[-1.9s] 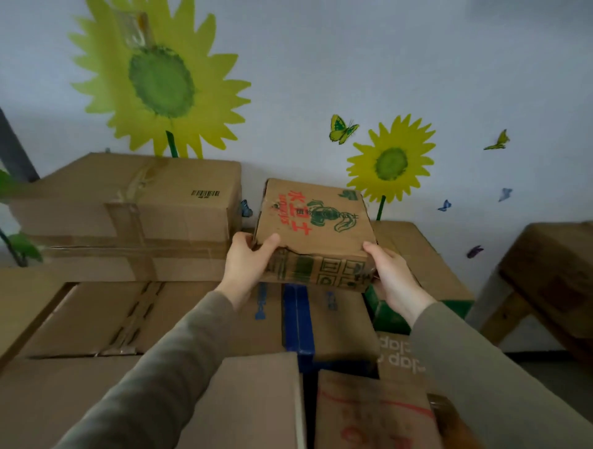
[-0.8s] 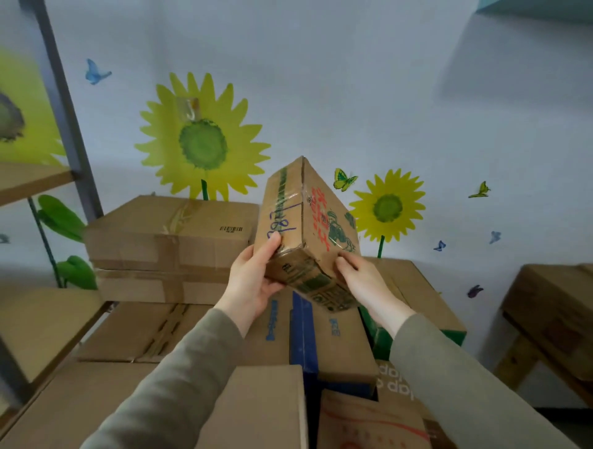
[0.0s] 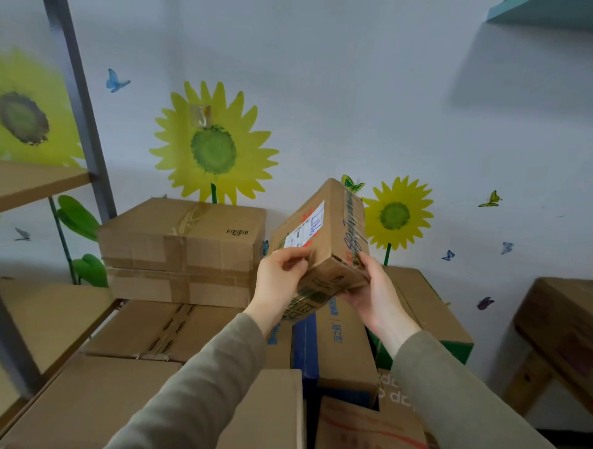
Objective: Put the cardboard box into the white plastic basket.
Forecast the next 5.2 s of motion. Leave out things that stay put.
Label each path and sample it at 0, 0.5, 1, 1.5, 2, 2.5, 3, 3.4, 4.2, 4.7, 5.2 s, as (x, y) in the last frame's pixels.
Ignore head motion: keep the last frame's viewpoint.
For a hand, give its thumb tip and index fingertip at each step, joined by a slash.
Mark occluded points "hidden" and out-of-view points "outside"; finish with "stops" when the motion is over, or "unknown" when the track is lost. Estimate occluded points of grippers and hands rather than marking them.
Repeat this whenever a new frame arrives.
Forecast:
cardboard box with red and green print: (320, 245) (309, 249) (310, 250) (312, 265) (314, 268) (322, 280) (324, 291) (329, 290) (346, 326) outside hidden
left hand: (305, 262)/(314, 249) (298, 263)/(286, 265) (274, 268)/(255, 278) (272, 286)/(247, 282) (275, 293)/(264, 282) (281, 299)/(260, 295) (279, 320)/(268, 303) (283, 322)/(269, 299) (293, 328)/(297, 321) outside unknown
right hand: (354, 254)/(340, 253) (364, 268)/(348, 262) (368, 274)/(355, 269) (367, 273)/(354, 278) (360, 280)/(356, 286) (373, 290)/(367, 296) (381, 304)/(372, 307) (385, 306)/(374, 308) (412, 345)/(405, 342) outside unknown

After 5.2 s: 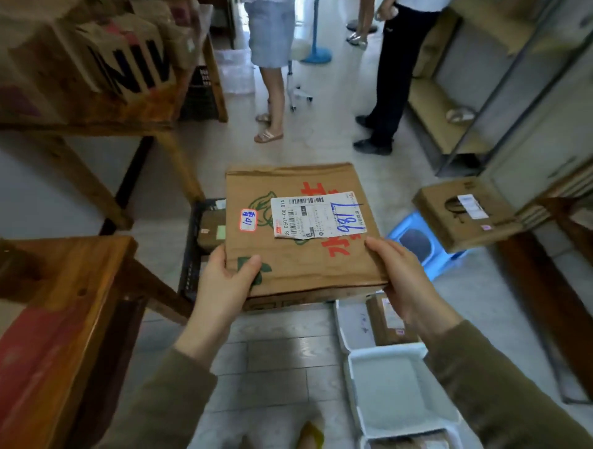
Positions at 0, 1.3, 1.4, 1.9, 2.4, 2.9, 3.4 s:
cardboard box with red and green print: (302, 233) (464, 319) (460, 328) (432, 373) (405, 394) (404, 388) (405, 383)
left hand: (258, 255)/(250, 240) (432, 312)/(431, 309) (432, 322)/(426, 319) (413, 368)/(406, 362) (392, 358)/(386, 354) (383, 352)/(385, 353) (383, 350)/(382, 352)
right hand: (364, 239)/(359, 238) (507, 354)/(503, 366) (490, 357)/(484, 370) (432, 388)/(425, 402) (411, 412)/(407, 421) (414, 407)/(408, 415) (417, 410)/(410, 412)

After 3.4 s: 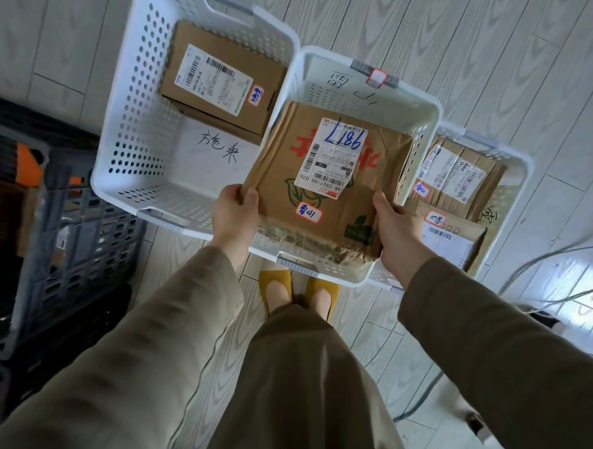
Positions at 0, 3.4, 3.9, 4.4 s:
cardboard box with red and green print: (326, 182) hidden hidden (331, 160)

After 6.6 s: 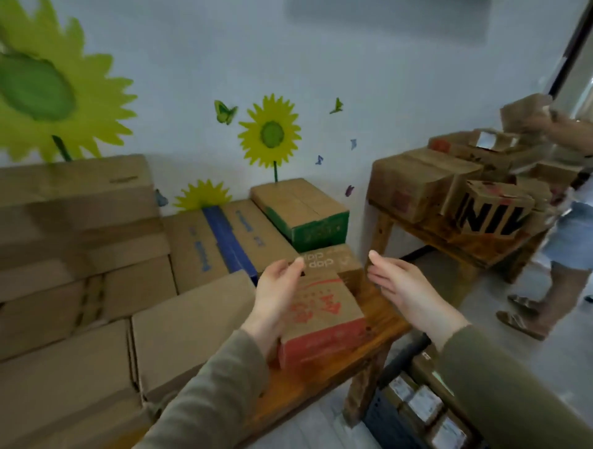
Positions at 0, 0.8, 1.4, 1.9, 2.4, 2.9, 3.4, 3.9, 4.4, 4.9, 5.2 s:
plain cardboard box with white label: (193, 333) (193, 333) (185, 328) (163, 290) (169, 248) (191, 239) (178, 217) (181, 210) (176, 218) (185, 217) (200, 219)
left hand: (301, 255)/(289, 257) (190, 317)/(167, 315) (141, 352)/(135, 352) (145, 290)/(126, 284) (133, 242)/(116, 235) (105, 215)/(106, 219) (86, 228)/(114, 245) (144, 238)/(135, 256) (163, 238)/(140, 235) (170, 237)/(152, 239) (182, 240)/(164, 243)
right hand: (368, 251)/(367, 256) (284, 274)/(284, 277) (247, 297)/(250, 303) (248, 248)/(252, 253) (250, 211)/(252, 212) (250, 196)/(242, 193) (252, 187)/(258, 198) (220, 211)/(222, 204) (221, 210)/(216, 202) (227, 212)/(226, 198) (236, 214)/(235, 202)

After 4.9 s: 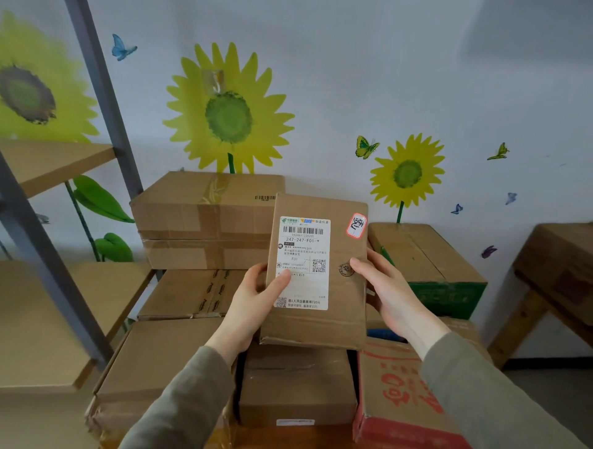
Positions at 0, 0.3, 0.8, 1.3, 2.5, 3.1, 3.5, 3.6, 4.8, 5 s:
plain cardboard box with white label: (315, 271) (324, 277) (339, 294) (331, 293) hidden hidden hidden hidden hidden hidden
left hand: (290, 270)/(274, 263) (300, 275)/(283, 269) (317, 287)/(296, 283) (307, 282)/(299, 278) unknown
right hand: (348, 259)/(349, 242) (356, 264)/(357, 248) (373, 284)/(374, 269) (363, 291)/(375, 277) unknown

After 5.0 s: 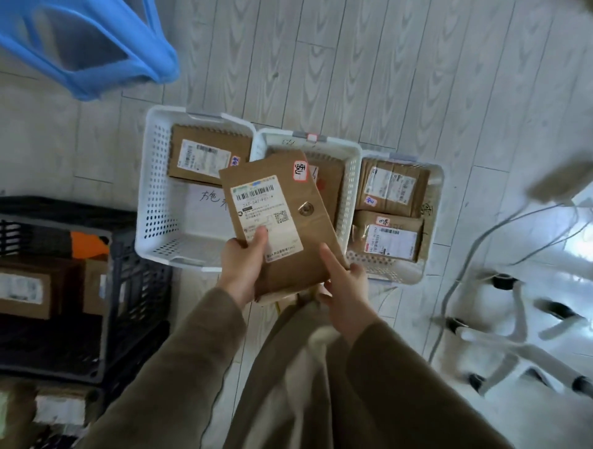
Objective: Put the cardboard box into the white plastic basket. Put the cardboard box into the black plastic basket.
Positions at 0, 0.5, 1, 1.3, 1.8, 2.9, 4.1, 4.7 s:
plain cardboard box with white label: (283, 224) (293, 217) (299, 197) (297, 196) (295, 184) (298, 188) (298, 195) (298, 195)
left hand: (264, 227)/(266, 234) (281, 226)/(284, 233) (296, 213)/(295, 210) (298, 213)/(298, 213) (304, 197)/(305, 200) (289, 204)/(289, 205) (144, 222)/(162, 226) unknown
right hand: (316, 246)/(326, 258) (321, 238)/(318, 250) (329, 201)/(339, 206) (334, 198)/(342, 202) (329, 202)/(331, 208) (330, 215)/(328, 215) (236, 169)/(248, 171) unknown

